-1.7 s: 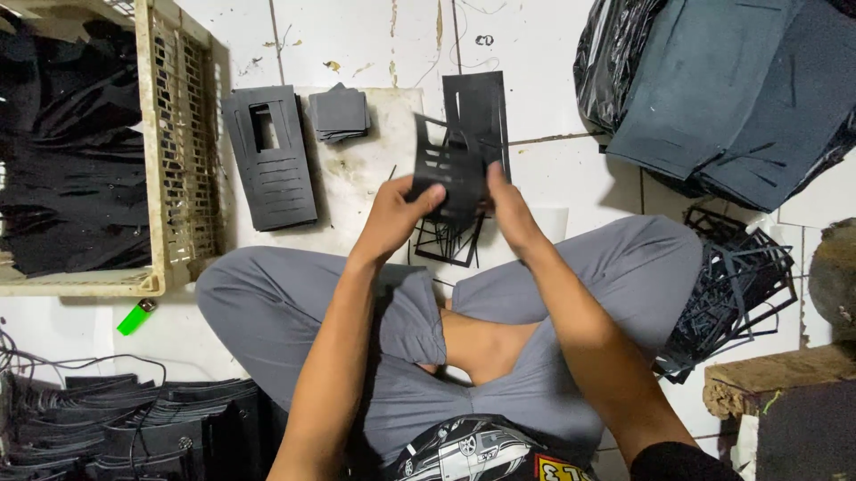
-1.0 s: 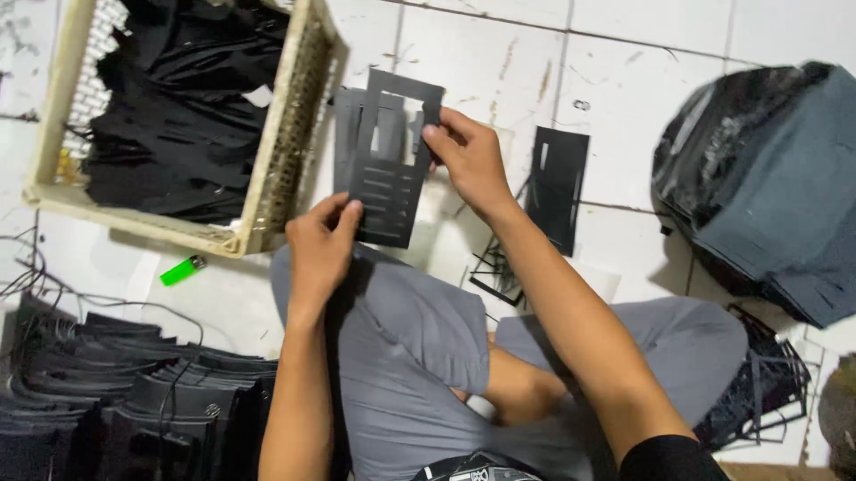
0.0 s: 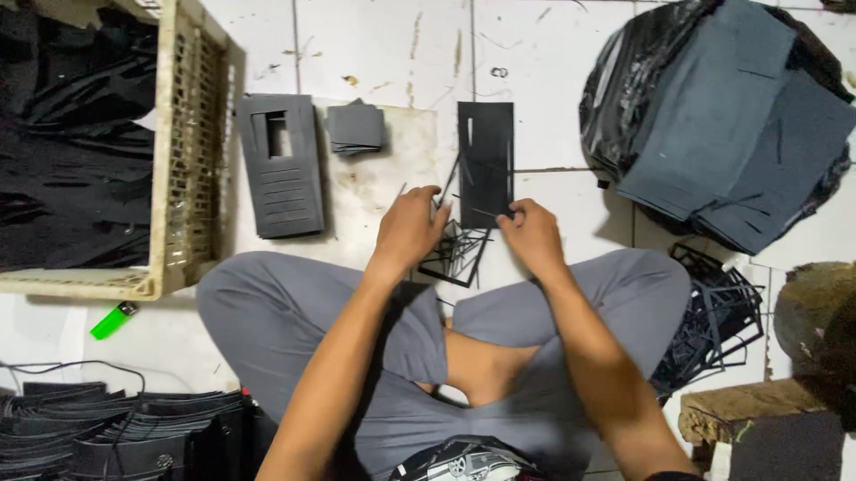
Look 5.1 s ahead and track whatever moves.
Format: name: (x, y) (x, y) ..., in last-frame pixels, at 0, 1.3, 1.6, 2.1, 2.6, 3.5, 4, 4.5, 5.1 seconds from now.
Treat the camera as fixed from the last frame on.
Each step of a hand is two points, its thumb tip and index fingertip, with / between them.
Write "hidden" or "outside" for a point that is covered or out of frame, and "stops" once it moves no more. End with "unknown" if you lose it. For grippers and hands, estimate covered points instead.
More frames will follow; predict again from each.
black slotted wallet panel with window: (486, 164) (509, 152) (526, 190) (466, 203) (477, 209) (465, 224) (458, 249) (455, 226) (468, 242)
small black rectangular cutout: hidden hidden hidden hidden (485, 193) (473, 207) (436, 144) (363, 122) (363, 122)
left hand: (446, 207)/(438, 190) (403, 217)/(389, 199) (453, 189)/(447, 193) (438, 196)/(443, 192) (454, 212)/(454, 217) (452, 197)/(457, 203) (450, 203)/(448, 209) (448, 194)/(456, 201) (474, 206)/(474, 218)
right hand: (501, 221)/(512, 212) (537, 177)/(539, 166) (543, 191)/(544, 183) (502, 215)/(497, 225) (524, 192)/(510, 187) (484, 198)/(493, 195) (457, 157)/(466, 143) (474, 167)/(478, 152) (491, 215)/(489, 201)

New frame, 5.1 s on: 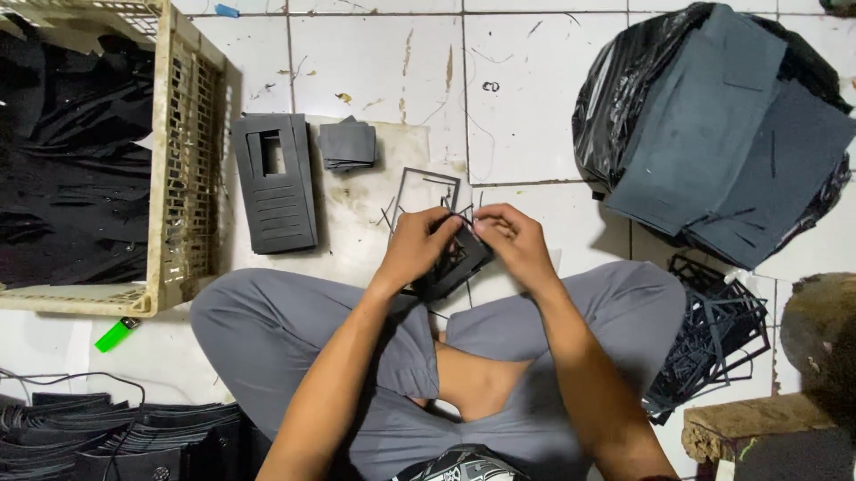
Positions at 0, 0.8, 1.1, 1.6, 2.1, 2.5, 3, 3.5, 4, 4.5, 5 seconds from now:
black slotted wallet panel with window: (452, 257) (440, 250) (445, 253) (436, 241) (442, 216) (432, 206) (396, 193) (422, 190) (413, 181) (454, 225) (452, 206)
thin black rectangular border offcut: hidden hidden (454, 209) (461, 208) (473, 237) stops
left hand: (455, 221)/(457, 232) (442, 207)/(440, 210) (458, 228)/(455, 222) (425, 186)/(426, 191) (399, 175)/(427, 171) (435, 197)/(433, 197) (396, 176)/(393, 179) (412, 178)/(418, 175) (396, 171)/(402, 164) (456, 229)/(458, 225) (429, 195)/(444, 195)
right hand: (475, 228)/(474, 214) (480, 218)/(474, 228) (474, 217)/(468, 225) (477, 208)/(468, 204) (469, 218)/(464, 216) (462, 224)/(461, 234) (459, 235)/(451, 237) (432, 256)/(434, 263) (430, 260)/(437, 275) (500, 192)/(471, 198) (468, 204)/(493, 181)

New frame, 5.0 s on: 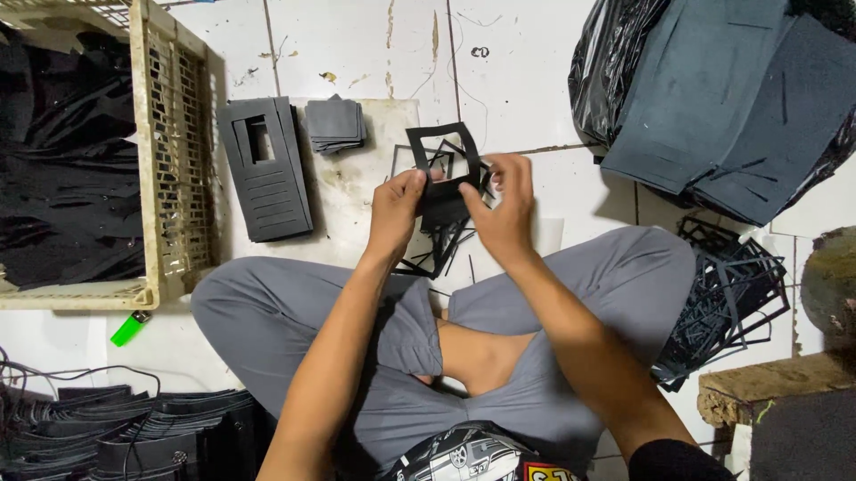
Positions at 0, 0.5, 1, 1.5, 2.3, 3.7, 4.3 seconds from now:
black slotted wallet panel with window: (445, 184) (433, 177) (433, 191) (415, 173) (429, 192) (436, 181) (434, 187)
left hand: (422, 174)/(438, 174) (404, 169)/(419, 167) (420, 175)/(435, 176) (376, 160)/(395, 161) (417, 175)/(420, 171) (438, 178)/(441, 190) (444, 187)/(444, 197)
right hand: (462, 181)/(486, 155) (464, 184)/(465, 182) (439, 192)/(447, 188) (471, 197)/(476, 206) (438, 195)/(438, 184) (443, 200)/(446, 204) (445, 201)/(445, 210)

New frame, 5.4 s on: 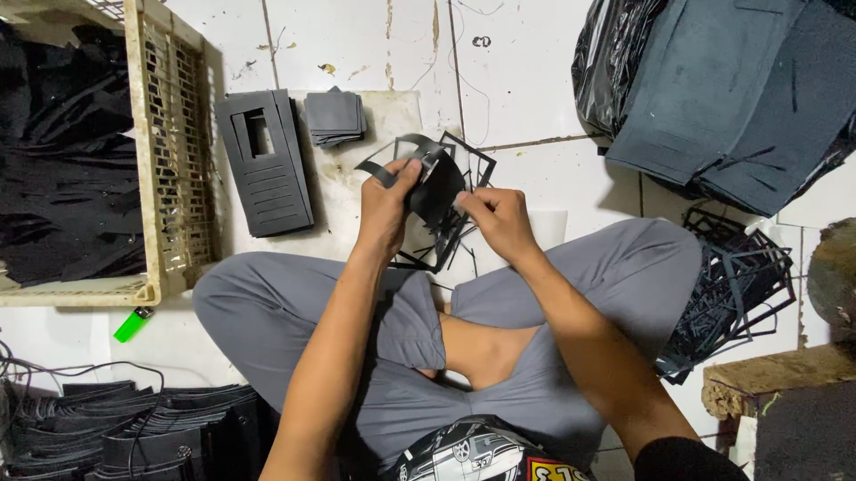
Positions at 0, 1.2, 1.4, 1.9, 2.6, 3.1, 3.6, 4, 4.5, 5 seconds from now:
left hand: (417, 161)/(419, 166) (445, 180)/(438, 165) (446, 181)/(439, 167) (442, 179)/(435, 171) (434, 173)/(424, 163) (419, 164)/(417, 160) (458, 182)/(449, 178) (452, 181)/(449, 182) (443, 180)/(446, 184) (439, 177)/(440, 180)
right hand: (463, 198)/(476, 227) (453, 188)/(466, 194) (454, 188)/(460, 189) (452, 190)/(454, 197) (433, 217)/(436, 218) (450, 196)/(451, 201) (452, 189)/(457, 187) (453, 192)/(458, 193) (450, 193)/(454, 200) (456, 191)/(458, 180)

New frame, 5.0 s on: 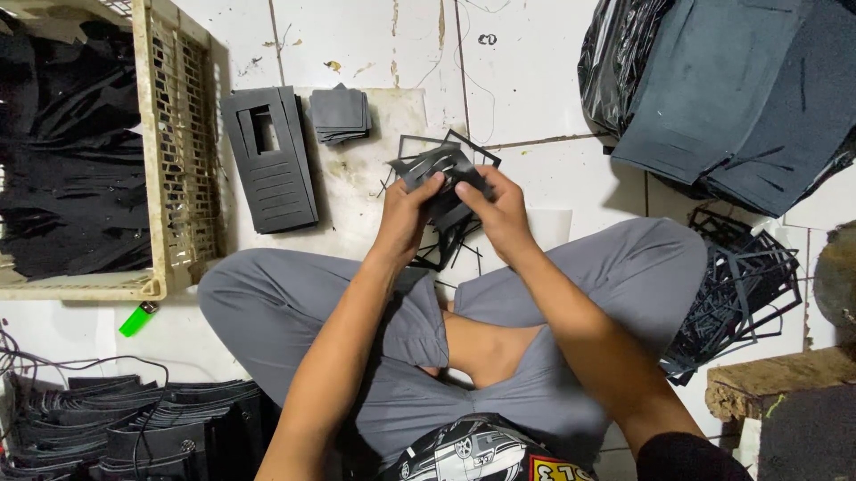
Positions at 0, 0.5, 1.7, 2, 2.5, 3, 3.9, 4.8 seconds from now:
left hand: (442, 174)/(443, 178) (428, 166)/(431, 170) (438, 177)/(435, 171) (438, 169)/(436, 164) (433, 170)/(428, 163) (436, 168)/(426, 163) (459, 186)/(438, 166) (446, 176)/(430, 163)
right hand: (458, 189)/(461, 178) (467, 177)/(467, 179) (452, 189)/(449, 190) (463, 182)/(458, 176) (451, 182)/(451, 179) (452, 191)/(455, 199) (455, 191)/(455, 190) (449, 192)/(447, 195)

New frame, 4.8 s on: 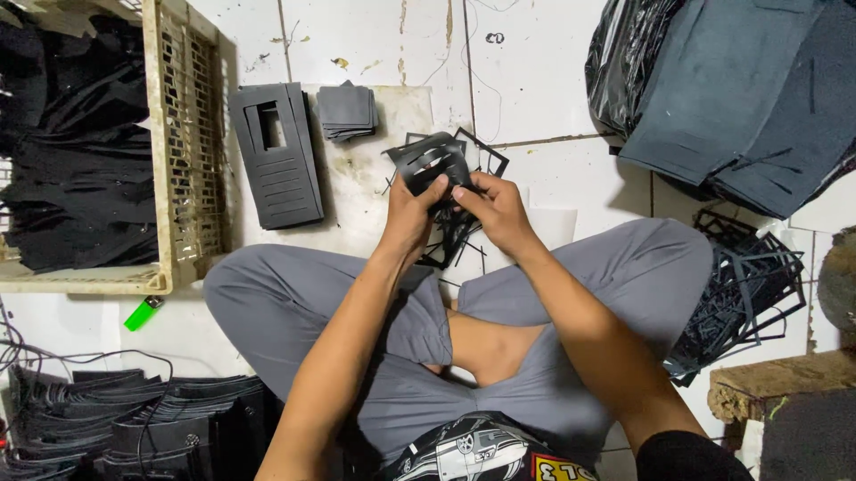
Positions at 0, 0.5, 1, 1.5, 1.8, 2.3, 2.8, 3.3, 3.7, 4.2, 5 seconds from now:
black slotted wallet panel with window: (431, 163) (429, 157) (432, 165) (454, 184) (381, 185) (263, 168) stops
stack of blue-grey sheets: (713, 72) (713, 72) (713, 72) (713, 72) (713, 72) (713, 72) (713, 72) (713, 72) (707, 64) (728, 59) (767, 92)
left hand: (451, 175)/(435, 162) (448, 175)/(431, 160) (456, 179)/(440, 166) (430, 238)/(431, 224) (334, 241)/(343, 234) (203, 251)/(185, 235) (385, 235)/(387, 218) (551, 213)/(543, 191) (691, 101)/(677, 50) (688, 108)/(678, 50) (719, 123)/(715, 59)
right hand: (453, 192)/(451, 194) (459, 181)/(469, 153) (487, 191)/(483, 189) (483, 173)/(475, 153) (404, 170)/(396, 148) (301, 173)/(313, 154) (494, 247)/(488, 233) (672, 209)/(683, 195) (731, 94)/(758, 82) (746, 95)/(734, 87) (844, 113)/(818, 116)

